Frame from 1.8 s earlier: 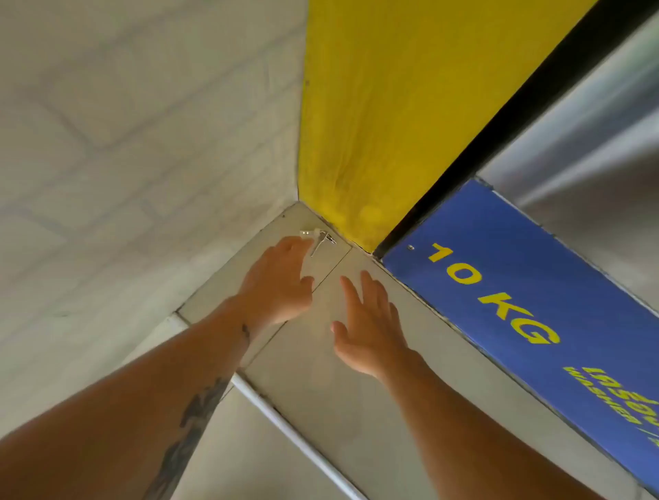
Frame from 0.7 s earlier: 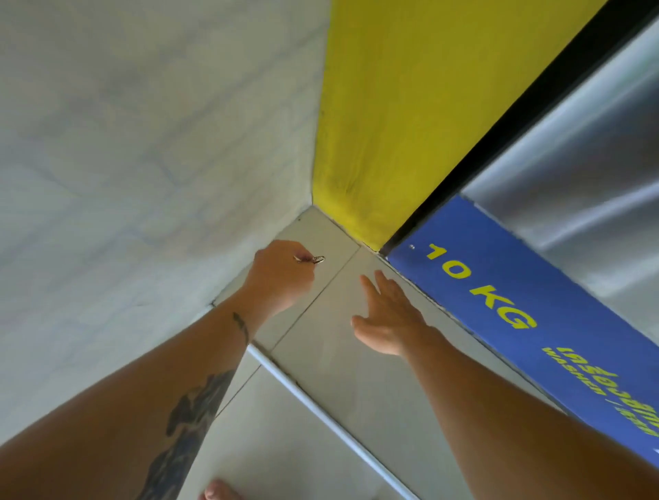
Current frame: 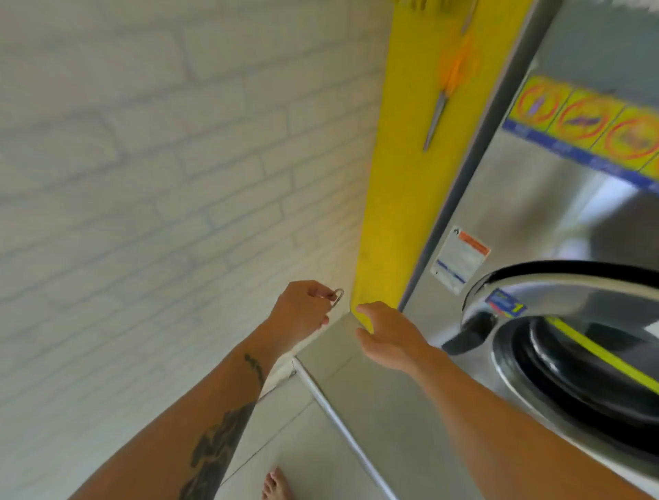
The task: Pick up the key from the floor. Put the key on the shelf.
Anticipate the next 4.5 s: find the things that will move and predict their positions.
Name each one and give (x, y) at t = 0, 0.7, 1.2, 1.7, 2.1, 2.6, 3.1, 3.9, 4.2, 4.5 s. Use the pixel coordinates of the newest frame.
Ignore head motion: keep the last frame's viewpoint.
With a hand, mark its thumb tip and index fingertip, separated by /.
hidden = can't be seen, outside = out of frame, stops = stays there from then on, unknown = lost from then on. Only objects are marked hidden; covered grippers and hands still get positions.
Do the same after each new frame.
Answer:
left hand: (323, 306)/(335, 304) outside unknown
right hand: (359, 325)/(358, 302) outside/(105, 460) unknown

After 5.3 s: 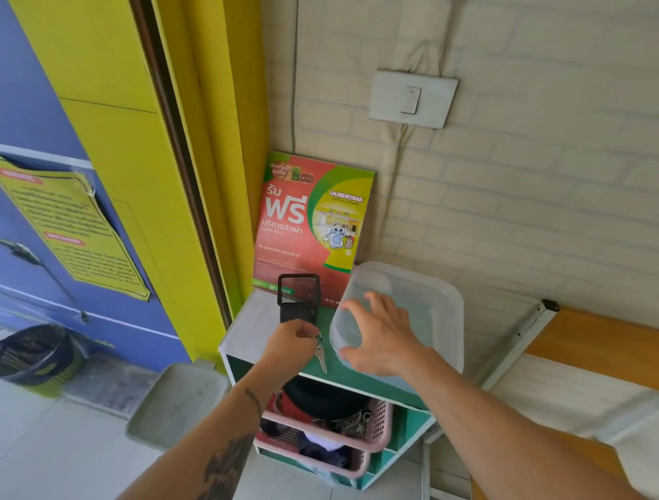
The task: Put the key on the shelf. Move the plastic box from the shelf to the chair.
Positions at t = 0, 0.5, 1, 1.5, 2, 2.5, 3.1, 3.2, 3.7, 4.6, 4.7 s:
clear plastic lid: (402, 315) (398, 315) (397, 313) (403, 309) (406, 310) (407, 309) (403, 315) (406, 312) (543, 350) (547, 474) (544, 478)
left hand: (312, 343)/(322, 336) (329, 344)/(333, 340) (327, 348)/(333, 340) (328, 348)/(334, 340) (333, 318)/(341, 314) (360, 313)/(350, 302) (350, 321)/(351, 297) (357, 318)/(360, 290) (481, 360)/(478, 316) (528, 478)/(503, 458) (526, 482)/(501, 465)
right hand: (342, 350)/(346, 306) (341, 353)/(350, 304) (341, 349)/(350, 301) (353, 334)/(364, 313) (364, 343)/(374, 326) (376, 347)/(371, 315) (446, 333)/(459, 312) (451, 332)/(464, 309) (609, 382)/(624, 353) outside/(595, 482) outside/(588, 484)

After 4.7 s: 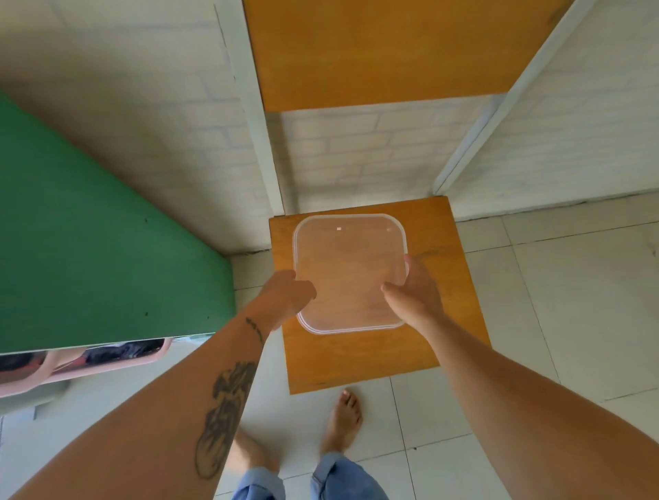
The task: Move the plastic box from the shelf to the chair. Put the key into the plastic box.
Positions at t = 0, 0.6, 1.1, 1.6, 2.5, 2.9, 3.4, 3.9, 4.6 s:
left hand: (316, 295)/(305, 280) (286, 279)/(296, 259) outside unknown
right hand: (384, 284)/(400, 257) (366, 269)/(379, 237) (98, 203)/(100, 135) unknown

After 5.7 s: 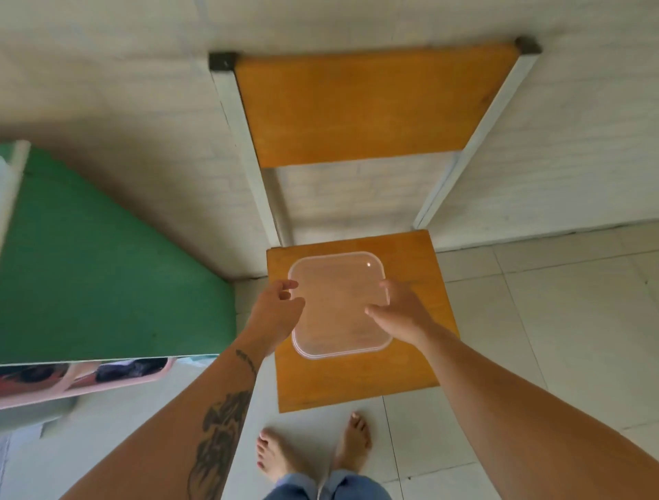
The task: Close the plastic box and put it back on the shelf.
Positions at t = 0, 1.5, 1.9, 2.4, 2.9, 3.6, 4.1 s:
clear plastic lid: (338, 304) outside hidden hidden outside outside outside
left hand: (302, 301)/(298, 282) outside outside outside outside outside outside
right hand: (369, 308)/(377, 286) (276, 218)/(301, 178) outside outside outside outside outside

